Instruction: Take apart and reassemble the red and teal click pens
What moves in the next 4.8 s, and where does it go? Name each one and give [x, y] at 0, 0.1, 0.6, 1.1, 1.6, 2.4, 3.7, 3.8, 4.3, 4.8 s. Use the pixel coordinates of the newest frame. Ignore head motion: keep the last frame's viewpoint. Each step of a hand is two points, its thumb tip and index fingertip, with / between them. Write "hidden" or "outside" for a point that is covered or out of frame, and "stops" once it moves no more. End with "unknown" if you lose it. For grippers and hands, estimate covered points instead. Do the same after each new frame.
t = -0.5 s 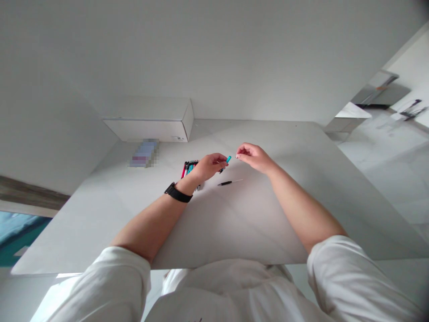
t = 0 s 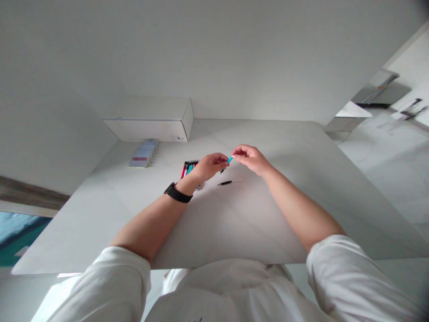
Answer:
teal click pen barrel: [227, 164] [227, 164] [232, 158] [243, 150] [240, 156] [236, 162] [232, 162] [232, 162] [234, 162] [236, 162]
black pen grip with tip and refill: [226, 182] [226, 182] [226, 182] [227, 179] [214, 157] [220, 162] stops
left hand: [229, 165]/[229, 162] [229, 165]/[229, 162] [230, 162]/[229, 162] [227, 180]/[228, 178] [214, 160]/[215, 158] [222, 164]/[223, 163] [219, 162]/[223, 166] [219, 162]/[222, 167] [224, 166]/[224, 160] [223, 165]/[222, 160]
right hand: [233, 157]/[232, 156] [233, 157]/[232, 156] [235, 155]/[235, 152] [242, 146]/[243, 144] [236, 158]/[235, 157] [232, 164]/[229, 163] stops

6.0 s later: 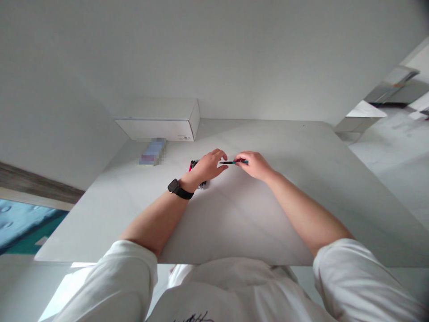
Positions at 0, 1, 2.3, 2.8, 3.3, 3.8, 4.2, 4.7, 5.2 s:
teal click pen barrel: [241, 161] [240, 160] hidden hidden hidden hidden hidden [287, 149] [279, 162]
black pen grip with tip and refill: [228, 162] [228, 162] [247, 166] [246, 171] [246, 170] [246, 169] [254, 163] [276, 162] [276, 173]
left hand: [228, 166]/[228, 160] [229, 164]/[229, 162] [223, 146]/[229, 155] [224, 146]/[230, 156] [223, 146]/[230, 155] [223, 146]/[230, 155] [224, 146]/[230, 155] [217, 142]/[223, 150] [210, 135]/[217, 144]
right hand: [237, 163]/[234, 163] [236, 163]/[234, 163] [250, 142]/[249, 147] [254, 143]/[250, 150] [255, 143]/[251, 150] [256, 142]/[251, 149] [266, 135]/[261, 142] [266, 146]/[270, 146] [267, 162]/[269, 159]

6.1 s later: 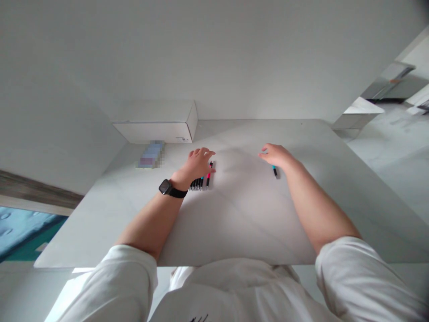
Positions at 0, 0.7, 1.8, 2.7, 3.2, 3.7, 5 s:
red click pen barrel: [210, 172] [230, 183] [236, 165] [236, 164] [235, 164] [235, 164] [239, 164]
black pen grip: [208, 182] [240, 180] [225, 164] stops
left hand: [213, 169]/[215, 154] [227, 183]/[226, 182] [228, 167]/[228, 167] stops
right hand: [259, 155]/[262, 152] [242, 166]/[240, 165] stops

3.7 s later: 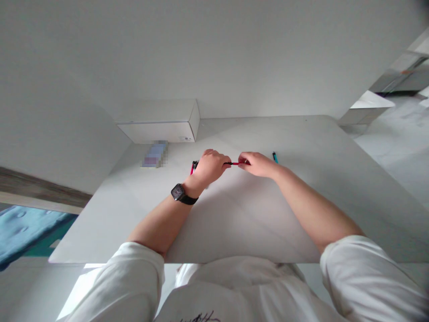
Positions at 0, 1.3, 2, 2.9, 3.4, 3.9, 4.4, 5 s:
red click pen barrel: [238, 163] [243, 162] [258, 160] [259, 161] [258, 173] [254, 174] stops
black pen grip: [228, 163] [227, 163] [221, 163] [222, 163] [223, 164] [224, 164] [224, 161] [220, 157]
white pen refill: hidden [234, 163] [231, 159] [232, 160] [232, 161] [234, 161] [235, 161] [238, 151]
left hand: [230, 165]/[230, 164] [229, 164]/[229, 163] [221, 165]/[224, 162] [223, 165]/[225, 162] [224, 166]/[226, 163] [225, 165]/[228, 163] [229, 163]/[229, 162] [223, 157]/[225, 157]
right hand: [240, 165]/[240, 165] [242, 164]/[241, 165] [259, 159]/[258, 157] [259, 157]/[261, 157] [252, 167]/[252, 164] [250, 155]/[249, 157] [240, 161]/[241, 161] [247, 147]/[248, 149]

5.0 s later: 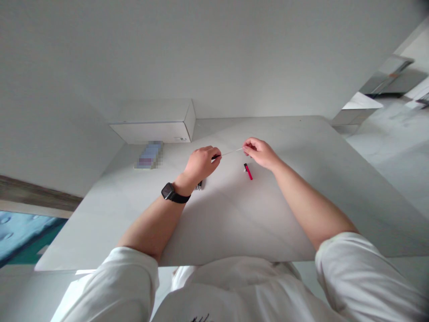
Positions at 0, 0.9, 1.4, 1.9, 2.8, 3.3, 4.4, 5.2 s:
black pen grip: [216, 157] [219, 160] [222, 160] [223, 161] [220, 162] [227, 158] [229, 155] [232, 151]
white pen refill: [234, 151] [240, 171] stops
small metal pen spring: hidden hidden hidden [230, 161] [232, 172] stops
left hand: [218, 157]/[220, 158] [221, 160]/[222, 161] [226, 161]/[227, 159] [228, 164]/[228, 158] [225, 166]/[225, 158] [225, 163]/[225, 156] [224, 156]/[225, 156] [220, 154]/[220, 157]
right hand: [242, 147]/[244, 149] [238, 159]/[240, 161] [231, 157]/[231, 160] [229, 162]/[229, 163] [233, 164]/[231, 165] [233, 159]/[232, 161] [234, 153]/[234, 160] [236, 152]/[236, 150]

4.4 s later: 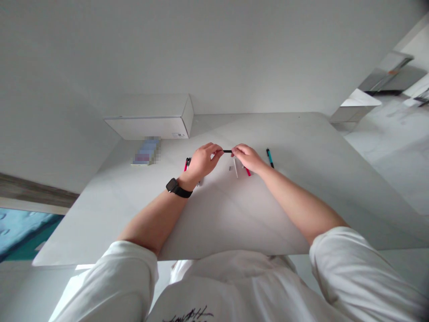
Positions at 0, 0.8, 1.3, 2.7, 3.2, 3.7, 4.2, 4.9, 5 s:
black pen grip: [227, 151] [230, 147] [227, 157] [221, 169] [221, 169] [221, 169] [221, 169] [232, 151] [231, 152]
silver pen tip: [221, 151] [218, 151] [216, 168] [216, 168] [216, 168] [216, 168] [215, 159] [222, 152] [223, 152]
left hand: [222, 152]/[223, 153] [218, 150]/[218, 153] [211, 166]/[214, 169] [210, 154]/[212, 155] [209, 160]/[212, 162] [213, 159]/[215, 158] [215, 159]/[217, 159] [222, 154]/[223, 153] [223, 154]/[224, 153]
right hand: [232, 149]/[232, 156] [234, 148]/[235, 147] [231, 155]/[229, 153] [249, 151]/[247, 150] [256, 162]/[254, 160] [254, 156]/[253, 157] [228, 166]/[222, 162] [234, 154]/[232, 152] [233, 155]/[231, 153]

